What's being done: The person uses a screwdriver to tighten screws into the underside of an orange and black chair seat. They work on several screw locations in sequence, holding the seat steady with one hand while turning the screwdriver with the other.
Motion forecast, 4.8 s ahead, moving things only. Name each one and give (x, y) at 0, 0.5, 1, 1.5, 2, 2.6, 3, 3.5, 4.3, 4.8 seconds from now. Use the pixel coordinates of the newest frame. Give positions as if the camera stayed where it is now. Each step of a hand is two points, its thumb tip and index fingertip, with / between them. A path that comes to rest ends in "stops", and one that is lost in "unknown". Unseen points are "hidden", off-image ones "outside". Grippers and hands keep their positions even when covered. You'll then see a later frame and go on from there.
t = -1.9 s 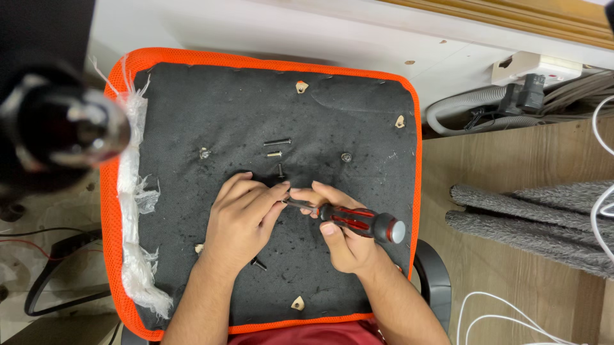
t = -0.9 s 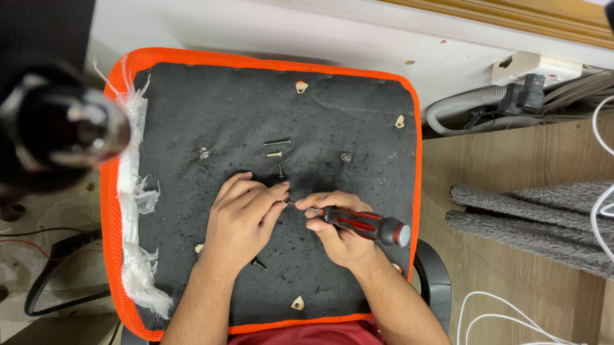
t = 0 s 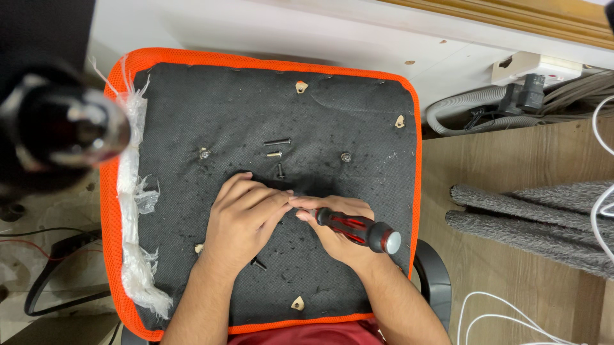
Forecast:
red and black screwdriver: (347, 226) (342, 230) (335, 240) (342, 238) (345, 231) (340, 249) (344, 239) (348, 234) (346, 230) (358, 214)
left hand: (291, 206)/(288, 196) (289, 206)/(284, 204) (285, 205)/(282, 204) (283, 206)/(285, 200) (282, 206)/(284, 199) (285, 206)/(286, 199) (281, 201)/(280, 194) (281, 203)/(280, 190) (280, 203)/(279, 190) (286, 202)/(282, 185)
right hand: (299, 216)/(299, 206) (295, 217)/(292, 203) (282, 219)/(295, 210) (285, 217)/(293, 206) (289, 216)/(294, 204) (284, 220)/(291, 211) (286, 217)/(291, 211) (290, 215)/(289, 210) (285, 213)/(286, 206) (292, 207)/(289, 198)

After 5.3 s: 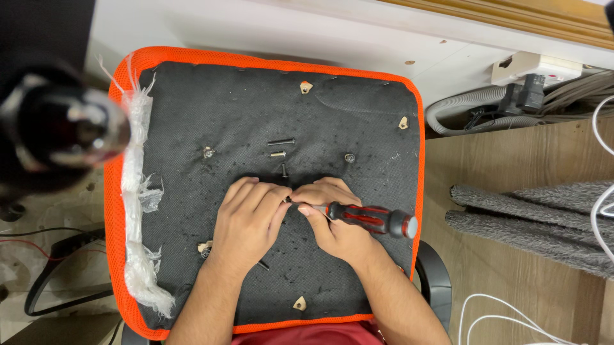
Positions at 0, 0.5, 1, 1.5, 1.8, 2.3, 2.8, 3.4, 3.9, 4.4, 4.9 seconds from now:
red and black screwdriver: (361, 217) (356, 200) (330, 201) (313, 211) (313, 222) (323, 206) (335, 203) (342, 227) (338, 233) (342, 214) (339, 217)
left hand: (290, 200)/(287, 189) (287, 197)/(281, 185) (284, 198)/(280, 183) (285, 198)/(278, 175) (283, 198)/(278, 176) (281, 198)/(277, 176) (284, 198)/(280, 178) (284, 200)/(281, 179) (283, 199)/(278, 176) stops
right hand: (299, 207)/(296, 198) (297, 202)/(295, 190) (284, 203)/(288, 198) (277, 210)/(282, 198) (282, 213)/(282, 204) (284, 206)/(278, 197) (285, 204)/(283, 196) (288, 211)/(292, 203) (291, 212)/(289, 201) (290, 208)/(294, 197) (290, 208)/(296, 199)

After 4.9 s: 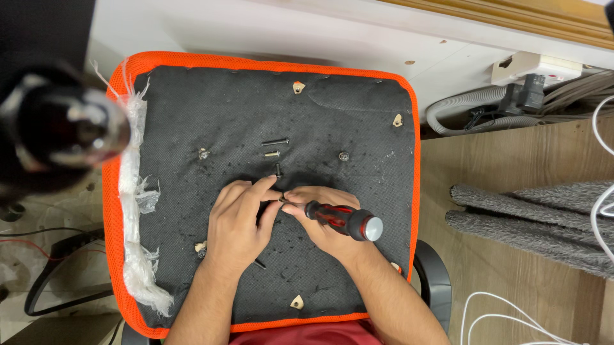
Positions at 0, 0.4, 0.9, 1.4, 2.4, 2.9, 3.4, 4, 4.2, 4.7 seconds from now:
red and black screwdriver: (335, 218) (326, 228) (340, 226) (334, 222) (343, 218) (349, 217) (340, 214) (324, 228) (323, 249) (328, 237)
left hand: (279, 200)/(273, 178) (280, 202)/(274, 174) (279, 201)/(272, 172) (279, 203)/(273, 174) (284, 201)/(277, 180) (289, 204)/(282, 188) (286, 203)/(282, 187) (280, 201)/(279, 182) stops
right hand: (286, 209)/(292, 200) (277, 216)/(286, 202) (281, 211)/(285, 202) (278, 213)/(284, 199) (286, 208)/(287, 199) (286, 210)/(286, 199) (282, 208)/(289, 199) (274, 214)/(278, 199) (277, 221)/(280, 205) (276, 216)/(284, 201)

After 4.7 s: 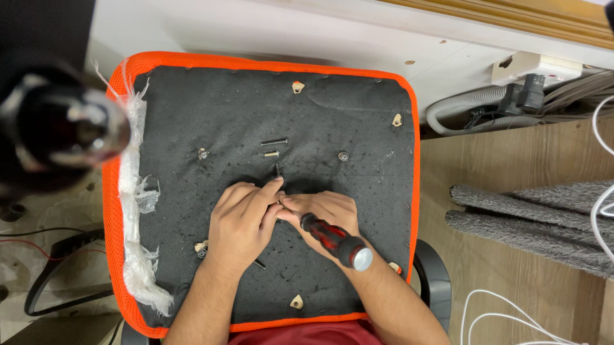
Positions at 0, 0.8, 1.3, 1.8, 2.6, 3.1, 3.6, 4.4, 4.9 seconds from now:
red and black screwdriver: (328, 237) (334, 233) (340, 222) (333, 244) (334, 230) (359, 199) (267, 172) (261, 178) (264, 182)
left hand: (281, 202)/(280, 180) (282, 201)/(278, 181) (282, 202)/(278, 180) (281, 203)/(278, 180) (278, 202)/(277, 181) (276, 202)/(275, 180) (275, 203)/(232, 159) stops
right hand: (276, 216)/(284, 201) (277, 214)/(285, 201) (292, 212)/(287, 187) (282, 221)/(285, 203) (274, 213)/(284, 200) (308, 203)/(303, 195) (293, 205)/(295, 205) (291, 214)/(295, 209) (299, 218)/(303, 217)

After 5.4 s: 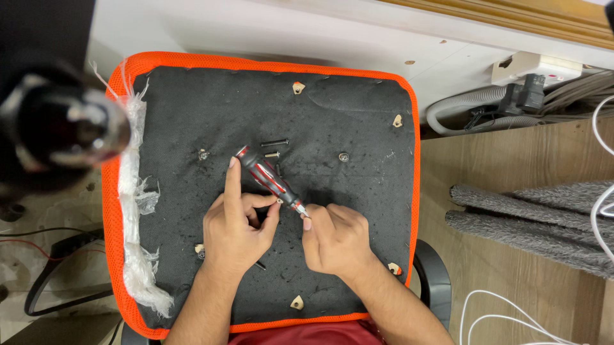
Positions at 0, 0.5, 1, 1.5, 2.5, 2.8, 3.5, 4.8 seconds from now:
red and black screwdriver: (271, 181) (267, 185) (271, 175) (361, 221) (338, 221) (337, 224) (340, 222) (339, 217)
left hand: (275, 202)/(233, 160) (273, 203)/(226, 158) (276, 202)/(231, 160) (278, 202)/(281, 196) stops
right hand: (309, 217)/(309, 214) (305, 220)/(307, 217) (304, 208)/(306, 210) (312, 212)/(308, 210) (289, 213)/(292, 203) (283, 211)/(296, 204) (290, 210)/(290, 202) (285, 210)/(291, 201)

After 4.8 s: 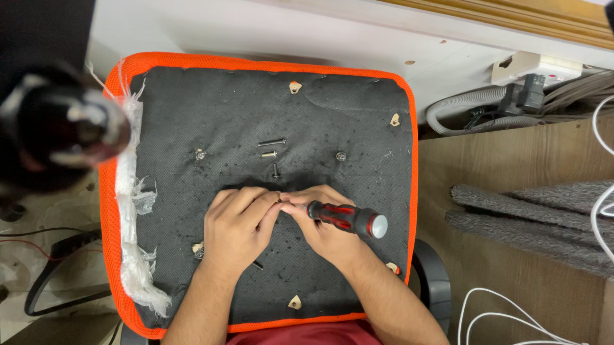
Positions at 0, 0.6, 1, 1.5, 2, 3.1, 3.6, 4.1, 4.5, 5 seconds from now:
red and black screwdriver: (338, 217) (337, 217) (337, 221) (341, 214) (336, 217) (329, 229) (334, 229) (336, 221) (327, 231) (333, 230)
left hand: (284, 203)/(277, 196) (280, 203)/(277, 197) (280, 201)/(277, 198) (278, 203)/(277, 198) (279, 202)/(277, 198) (279, 201)/(276, 200) (279, 204)/(276, 201) (280, 203)/(276, 195) (279, 203)/(277, 197) (278, 200)/(271, 185)

